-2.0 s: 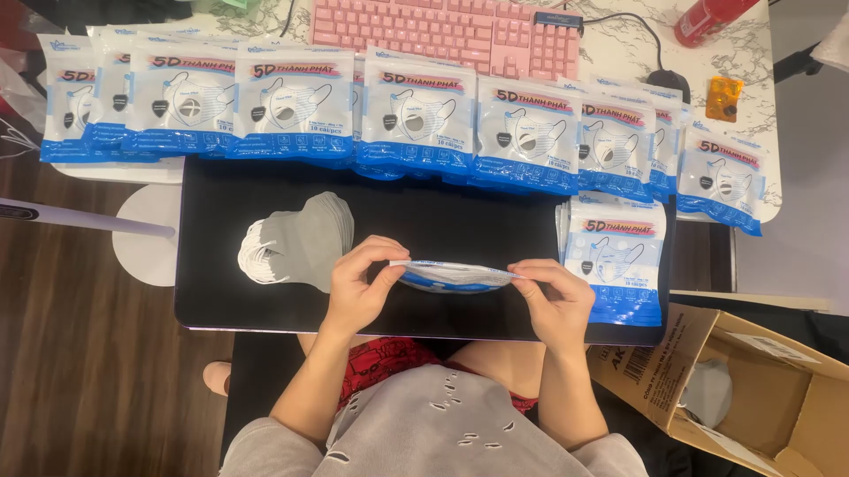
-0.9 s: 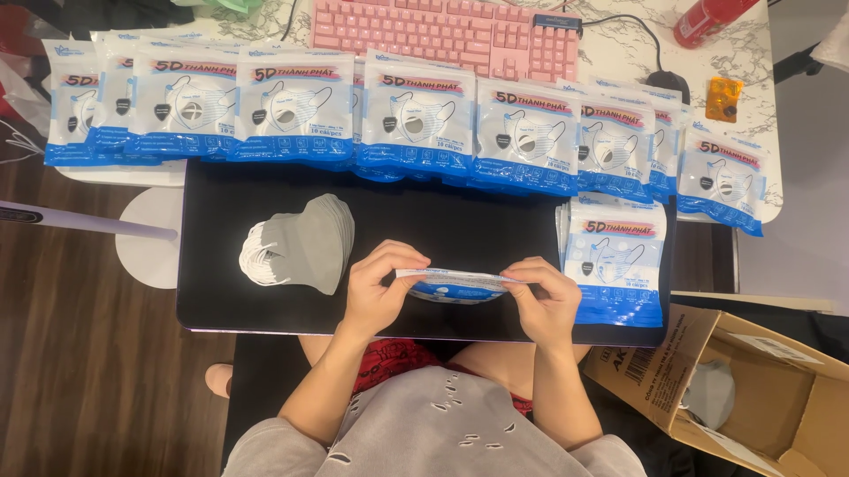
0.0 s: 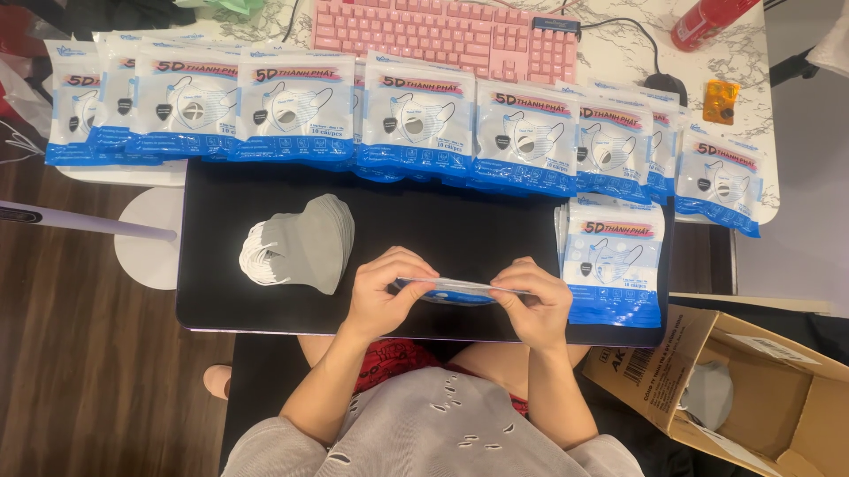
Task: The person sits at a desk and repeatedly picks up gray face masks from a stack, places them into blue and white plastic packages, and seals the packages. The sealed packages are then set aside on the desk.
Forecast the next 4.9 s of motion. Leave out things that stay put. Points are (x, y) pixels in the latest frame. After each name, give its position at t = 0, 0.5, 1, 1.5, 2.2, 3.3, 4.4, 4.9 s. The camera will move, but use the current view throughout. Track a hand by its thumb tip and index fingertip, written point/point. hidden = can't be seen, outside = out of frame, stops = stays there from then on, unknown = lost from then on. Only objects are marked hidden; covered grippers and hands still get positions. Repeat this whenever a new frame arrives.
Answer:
blue and white mask package: (458, 290) (456, 296) (454, 298) (453, 297) (451, 300) (787, 154) (726, 175) (726, 175)
left hand: (438, 280)/(435, 281) (446, 287)/(445, 289) (449, 286)/(450, 286) (453, 284)/(455, 287) (466, 300)/(464, 288) (448, 289)/(444, 260) (447, 285)/(438, 257) (445, 283)/(437, 258)
right hand: (488, 285)/(490, 288) (482, 284)/(482, 288) (474, 281)/(471, 286) (465, 282)/(463, 288) (465, 284)/(462, 292) (797, 183)/(819, 181) unknown

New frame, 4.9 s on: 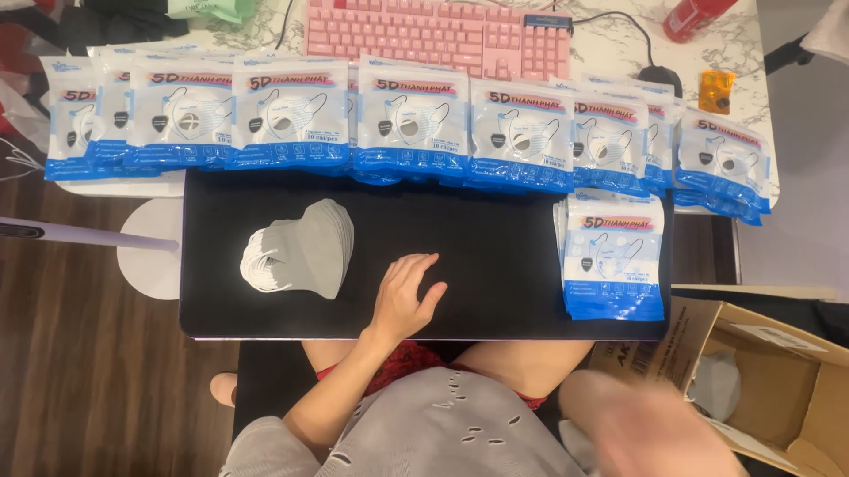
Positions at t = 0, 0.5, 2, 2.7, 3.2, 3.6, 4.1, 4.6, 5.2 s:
bunch of gray face masks: hidden hidden hidden (310, 249) (407, 269) (463, 251) (459, 248) stops
left hand: (445, 283)/(436, 258) (446, 286)/(437, 260) (343, 243)/(341, 227) (305, 228)/(298, 222) (413, 247)/(409, 235) (466, 234)/(459, 228) (369, 225)/(362, 214) (312, 230)/(321, 214) (312, 232)/(320, 212)
right hand: (670, 380)/(644, 359) (458, 251)/(484, 259) (470, 243)/(465, 228) (459, 254)/(467, 249) (466, 256)/(462, 243) (467, 250)/(453, 231) (472, 241)/(450, 210) (508, 216)/(446, 211) (486, 221)/(443, 212)

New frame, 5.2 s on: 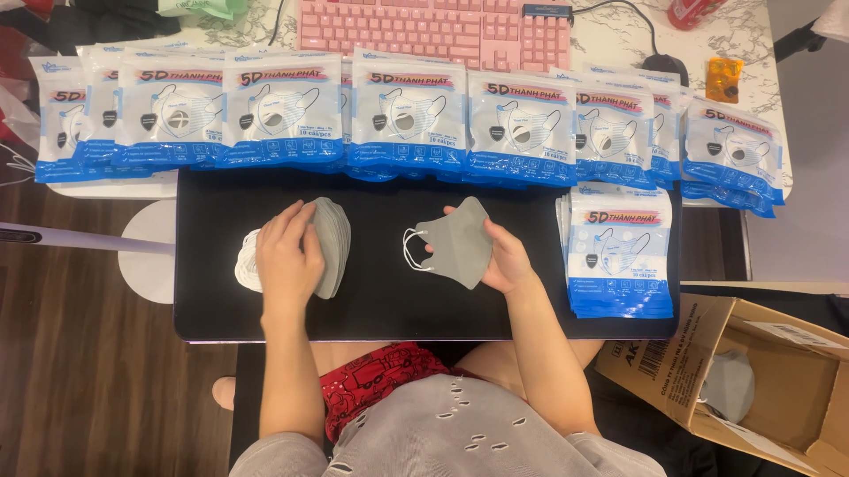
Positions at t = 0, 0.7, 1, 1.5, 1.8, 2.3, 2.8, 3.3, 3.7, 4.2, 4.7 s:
gray face mask: (316, 244) (307, 251) (367, 257) (460, 244) hidden hidden hidden hidden hidden hidden hidden
gray face mask: hidden hidden hidden (311, 247) (311, 247) (311, 247) (311, 247) (311, 247) (311, 247) (309, 247) (433, 256)
left hand: (306, 229)/(313, 209) (292, 230)/(283, 233) (336, 241)/(338, 231) (448, 223)/(448, 213) (452, 222)/(447, 216) (446, 222)/(444, 220) (447, 224)/(439, 216) (294, 222)/(298, 205) (301, 227)/(301, 210) (287, 221)/(284, 221) (423, 229)/(423, 220)
right hand: (485, 215)/(441, 207) (467, 232)/(447, 217) (492, 215)/(449, 208) (470, 239)/(451, 222) (464, 242)/(454, 224) (461, 239)/(450, 223) (463, 239)/(451, 227) stops

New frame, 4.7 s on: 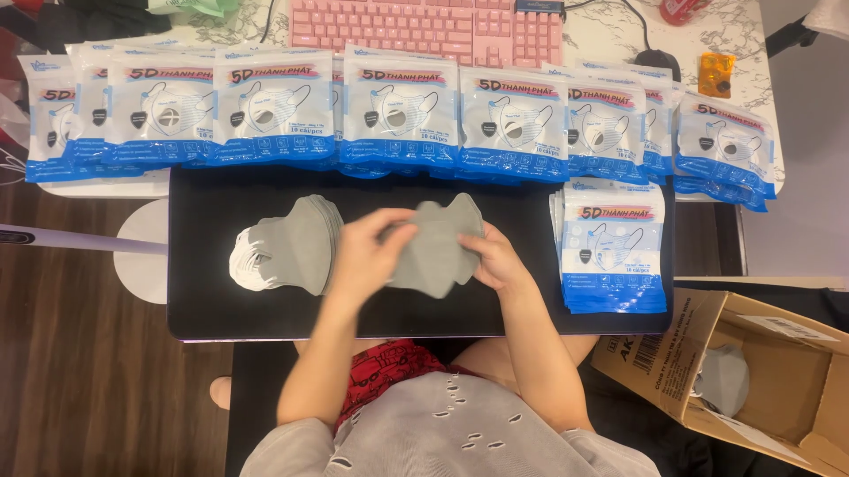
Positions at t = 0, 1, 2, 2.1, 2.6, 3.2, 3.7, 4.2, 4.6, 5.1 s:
gray face mask: (422, 250) (452, 238) hidden hidden hidden hidden hidden hidden hidden hidden
gray face mask: (293, 245) (293, 245) (293, 245) (293, 245) (293, 245) (306, 245) (435, 247) (457, 239) hidden hidden
left hand: (415, 225)/(415, 216) (445, 218)/(436, 205) (300, 223)/(297, 206) (299, 223)/(295, 206) (299, 222)/(294, 206) (282, 226)/(280, 229) (433, 223)/(432, 207) (449, 214)/(450, 203) (447, 217)/(442, 201) (307, 214)/(301, 205)

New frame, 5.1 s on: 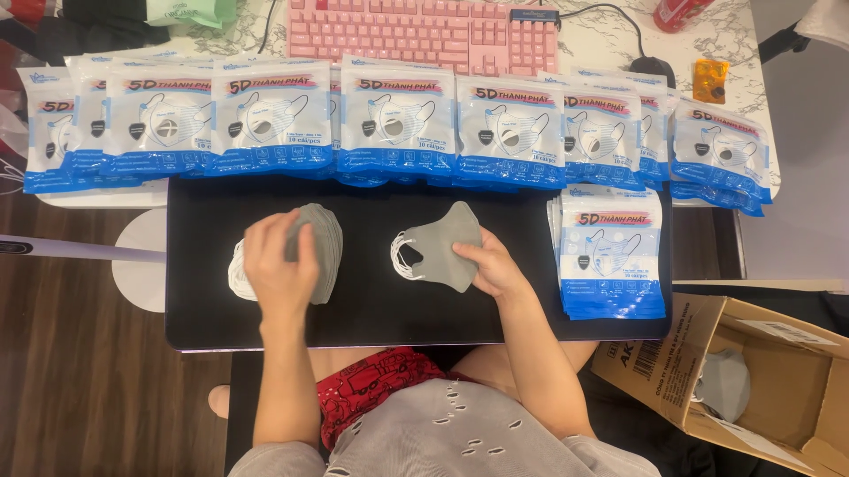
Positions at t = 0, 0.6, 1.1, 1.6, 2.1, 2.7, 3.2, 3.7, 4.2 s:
bunch of gray face masks: (444, 248) (445, 246) (444, 245) (446, 245) (464, 240) (457, 246) (454, 244) (445, 244) (446, 243)
gray face mask: (312, 249) (312, 249) (309, 251) (323, 252) (439, 253) (461, 245) hidden hidden hidden
left hand: (305, 224)/(299, 214) (296, 232)/(292, 218) (294, 228)/(285, 220) (291, 238)/(287, 233) (432, 230)/(430, 217) (448, 221)/(446, 212) (444, 224)/(437, 211) (305, 224)/(308, 210) (300, 231)/(294, 215)
right hand: (453, 245)/(448, 226) (453, 244)/(447, 228) (452, 244)/(446, 228) (452, 244)/(447, 227) (451, 243)/(445, 228) (470, 225)/(448, 220) (452, 243)/(447, 225) stops

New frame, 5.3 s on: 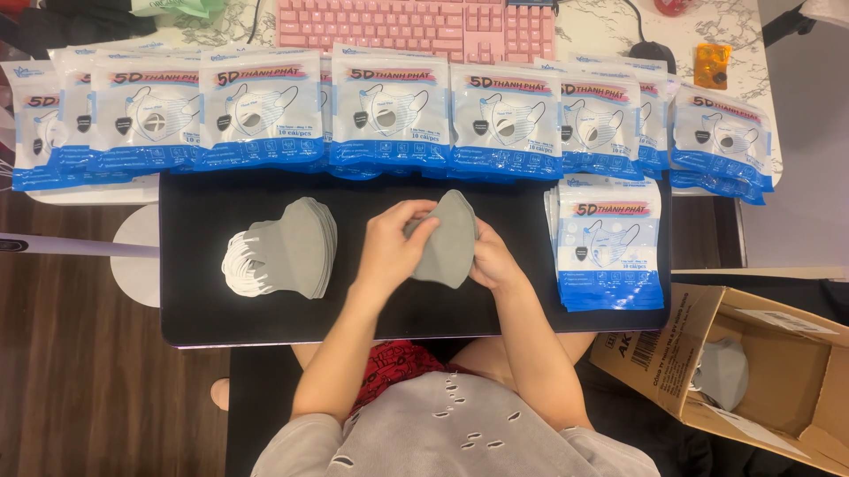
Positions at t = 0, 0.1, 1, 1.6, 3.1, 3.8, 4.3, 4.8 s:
gray face mask: (288, 249) (288, 249) (288, 249) hidden (311, 248) (452, 238) hidden hidden
left hand: (436, 219)/(436, 205) (434, 214)/(435, 202) (439, 213)/(436, 205) (322, 212)/(319, 203) (296, 235)/(293, 232) (440, 215)/(435, 208) (440, 217)/(433, 208) (323, 222)/(320, 212)
right hand: (447, 237)/(443, 220) (447, 237)/(443, 220) (448, 235)/(443, 217) (447, 236)/(443, 217) (449, 238)/(443, 218) (478, 208)/(447, 206) (449, 237)/(442, 215) (449, 238)/(443, 216)

